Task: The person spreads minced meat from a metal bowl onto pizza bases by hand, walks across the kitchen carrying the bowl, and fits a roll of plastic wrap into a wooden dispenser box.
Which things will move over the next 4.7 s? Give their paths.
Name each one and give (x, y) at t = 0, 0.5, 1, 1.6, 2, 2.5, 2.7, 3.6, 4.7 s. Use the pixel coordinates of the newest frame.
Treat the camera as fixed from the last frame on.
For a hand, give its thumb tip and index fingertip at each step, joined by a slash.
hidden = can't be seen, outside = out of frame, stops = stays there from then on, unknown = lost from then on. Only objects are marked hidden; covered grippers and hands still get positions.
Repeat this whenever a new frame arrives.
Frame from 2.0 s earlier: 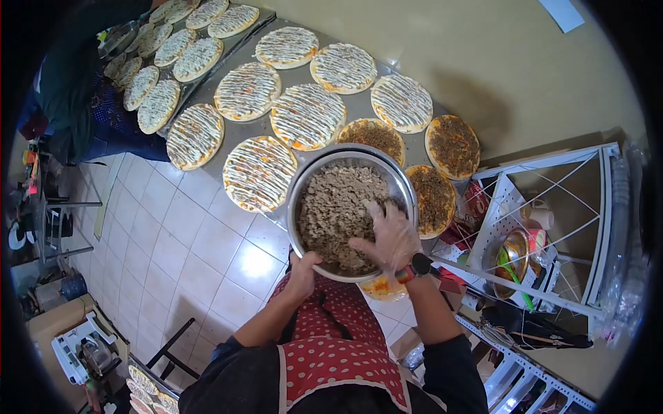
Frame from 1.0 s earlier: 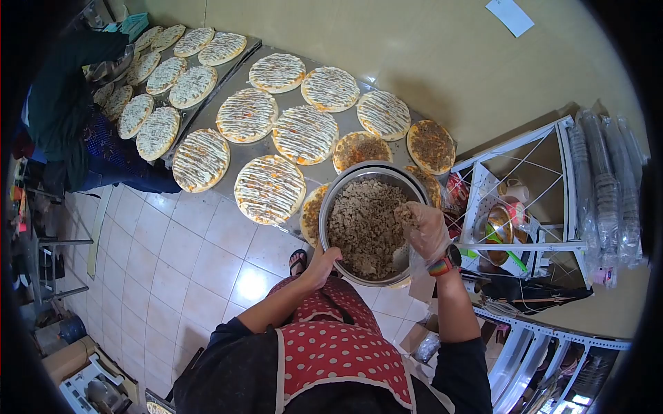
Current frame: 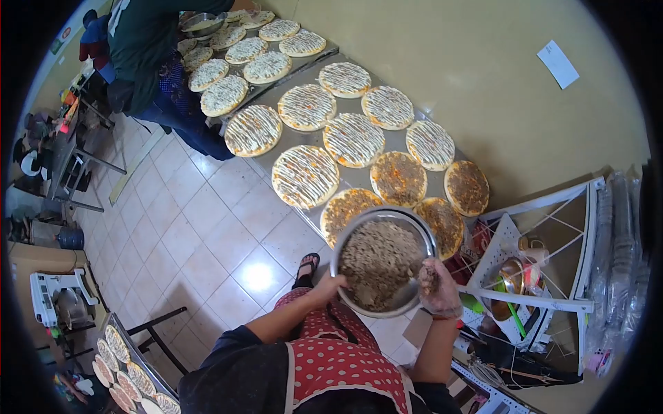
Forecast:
metal bowl of minced meat: (384, 263) (308, 261) (282, 268) (289, 270) (303, 274) (315, 273) (319, 272) (385, 281) (387, 284)
left hand: (346, 281)/(348, 267) (279, 304)/(284, 297) (258, 311)/(259, 311) (257, 309)/(261, 301) (270, 312)/(274, 305) (280, 309)/(283, 308) (285, 308)/(288, 306) (346, 304)/(349, 296) (348, 305)/(351, 287)
right hand: (439, 262)/(428, 264) (421, 263)/(422, 261) (392, 263)/(391, 257) (395, 288)/(391, 282) (390, 296)/(387, 289) (396, 282)/(397, 278) (404, 279)/(404, 276) (375, 288)/(378, 273) (381, 287)/(383, 279)

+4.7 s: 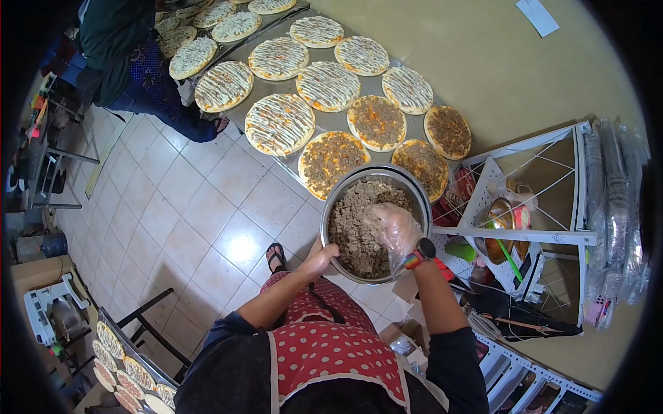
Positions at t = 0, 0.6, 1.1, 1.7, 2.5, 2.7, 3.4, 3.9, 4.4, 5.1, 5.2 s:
metal bowl of minced meat: (376, 224) (374, 222) (366, 220) (280, 216) (273, 220) (277, 220) (287, 220) (305, 219) (355, 222) (340, 225) (334, 223)
left hand: (337, 250)/(338, 232) (333, 250)/(335, 232) (327, 246)/(330, 238) (251, 257)/(255, 248) (244, 266)/(246, 251) (246, 265)/(248, 251) (255, 264)/(257, 249) (271, 260)/(274, 248) (314, 256)/(316, 248) (301, 254)/(302, 247) (295, 255)/(299, 250)
right hand: (371, 223)/(372, 214) (384, 221)/(386, 215) (386, 217)/(383, 211) (412, 218)/(410, 212) (384, 247)/(380, 245) (388, 248)/(385, 246) (390, 248)/(386, 246) (417, 227)/(416, 221) (343, 240)/(347, 227) (421, 219)/(417, 217) (417, 219)/(416, 214)

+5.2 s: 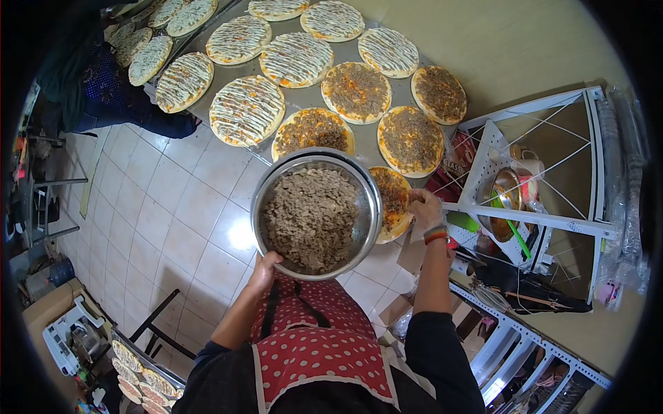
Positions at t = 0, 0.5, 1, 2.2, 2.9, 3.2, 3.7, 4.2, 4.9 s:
metal bowl of minced meat: (316, 214) (292, 212) (290, 214) (273, 227) (274, 225) (284, 222) (294, 219) stops
left hand: (278, 257)/(282, 249) (258, 262)/(261, 252) (254, 261)/(257, 253) (237, 274)/(242, 259) (239, 272)/(242, 254) (248, 270)/(250, 255) (257, 266)/(261, 250) (259, 263)/(263, 254) (255, 263)/(259, 250)
right hand: (411, 198)/(409, 193) (396, 209)/(395, 202) (403, 213)/(405, 206) (364, 185)/(364, 180) (399, 182)/(399, 178) (422, 188)/(422, 183) (417, 197)/(415, 191) (381, 238)/(377, 232) (363, 245)/(362, 238)

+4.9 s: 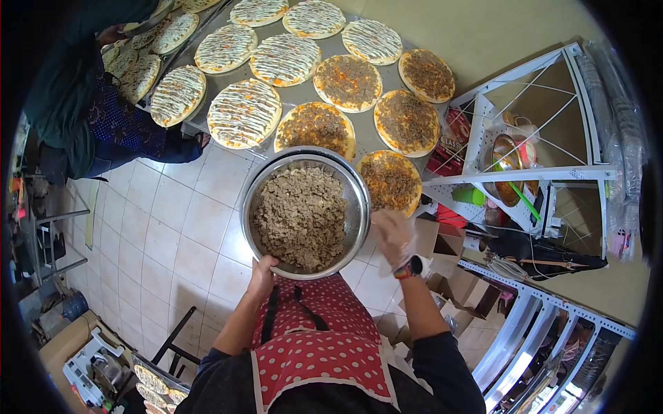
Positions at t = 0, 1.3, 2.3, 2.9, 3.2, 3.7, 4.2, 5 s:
metal bowl of minced meat: (305, 213) (300, 210) (284, 210) (383, 244) (473, 293) (486, 320) (495, 313) (490, 312)
left hand: (273, 259)/(274, 247) (268, 258)/(271, 250) (259, 264)/(261, 254) (332, 282)/(336, 272) (438, 304)/(437, 297) (525, 255)/(524, 239) (543, 224)/(551, 214) (542, 227)/(551, 214)
right hand: (378, 224)/(377, 217) (403, 216)/(403, 211) (394, 165)/(390, 157) (457, 282)/(469, 275) (465, 333)/(475, 322) (467, 352)/(471, 348) (483, 336)/(481, 335) (475, 336)/(474, 336)

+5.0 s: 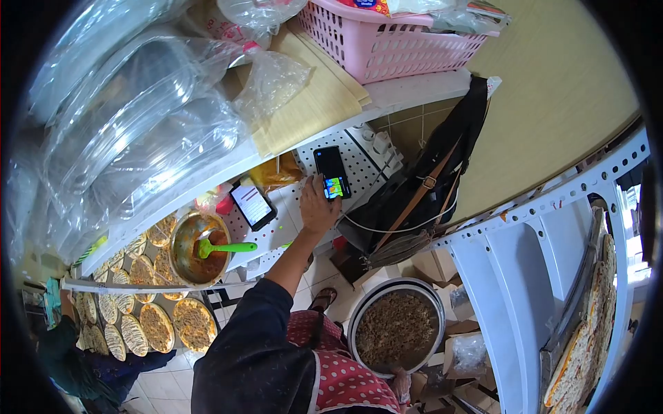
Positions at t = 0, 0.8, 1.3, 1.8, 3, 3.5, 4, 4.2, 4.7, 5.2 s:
metal bowl of minced meat: (397, 328) (358, 352) (223, 385) (172, 400) outside outside outside outside outside outside
left hand: (337, 198)/(321, 176) (306, 371)/(308, 349) (208, 407)/(210, 396) outside unknown
right hand: (381, 376)/(391, 371) (381, 391)/(385, 382) (277, 393)/(278, 397) (161, 380)/(149, 363) outside outside outside outside outside outside

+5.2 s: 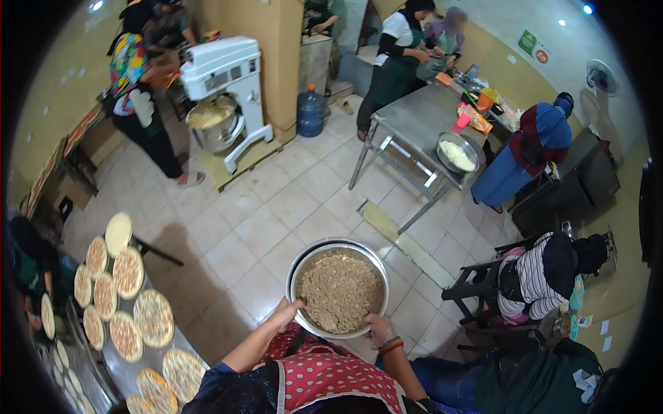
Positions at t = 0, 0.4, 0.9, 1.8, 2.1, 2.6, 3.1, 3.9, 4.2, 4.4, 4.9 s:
metal bowl of minced meat: (338, 289) (385, 180) (409, 118) (409, 115) (409, 115) (409, 115) (409, 115) (404, 116) (381, 100) (342, 99) (221, 132)
left hand: (309, 303)/(307, 298) (353, 190)/(354, 192) (397, 124)/(397, 128) (416, 95)/(416, 88) (417, 93)/(417, 91) (403, 87)/(402, 85) (408, 102)/(408, 95) (391, 119)/(390, 122) (371, 110)/(372, 112) (335, 113)/(335, 115) (228, 149)/(223, 156)
right hand: (366, 323)/(366, 320) (418, 207)/(414, 216) (450, 131)/(438, 129) (434, 100)/(428, 99) (421, 96)/(417, 98) (427, 97)/(424, 99) (417, 117)/(414, 117) (414, 149)/(410, 156) (398, 141)/(395, 147) (370, 130)/(369, 137) (275, 123)/(275, 130)

